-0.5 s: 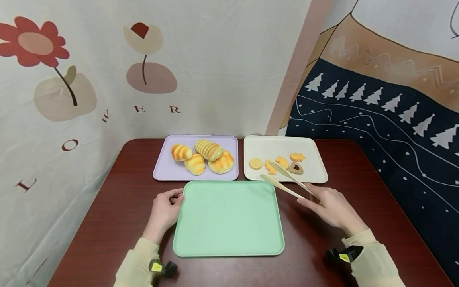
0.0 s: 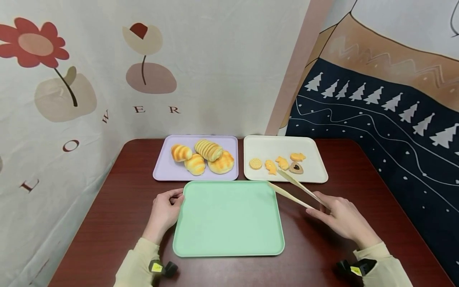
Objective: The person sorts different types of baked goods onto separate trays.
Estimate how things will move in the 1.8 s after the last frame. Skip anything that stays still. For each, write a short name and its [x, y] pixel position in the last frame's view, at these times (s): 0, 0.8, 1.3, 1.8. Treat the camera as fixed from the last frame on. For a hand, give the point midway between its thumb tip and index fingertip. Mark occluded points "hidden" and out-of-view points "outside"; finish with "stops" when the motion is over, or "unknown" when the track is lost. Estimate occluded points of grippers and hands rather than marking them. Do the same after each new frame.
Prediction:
pale yellow tongs: [298, 191] [309, 203] [310, 204] hidden
right hand: [302, 204] [312, 218] [314, 221] unknown

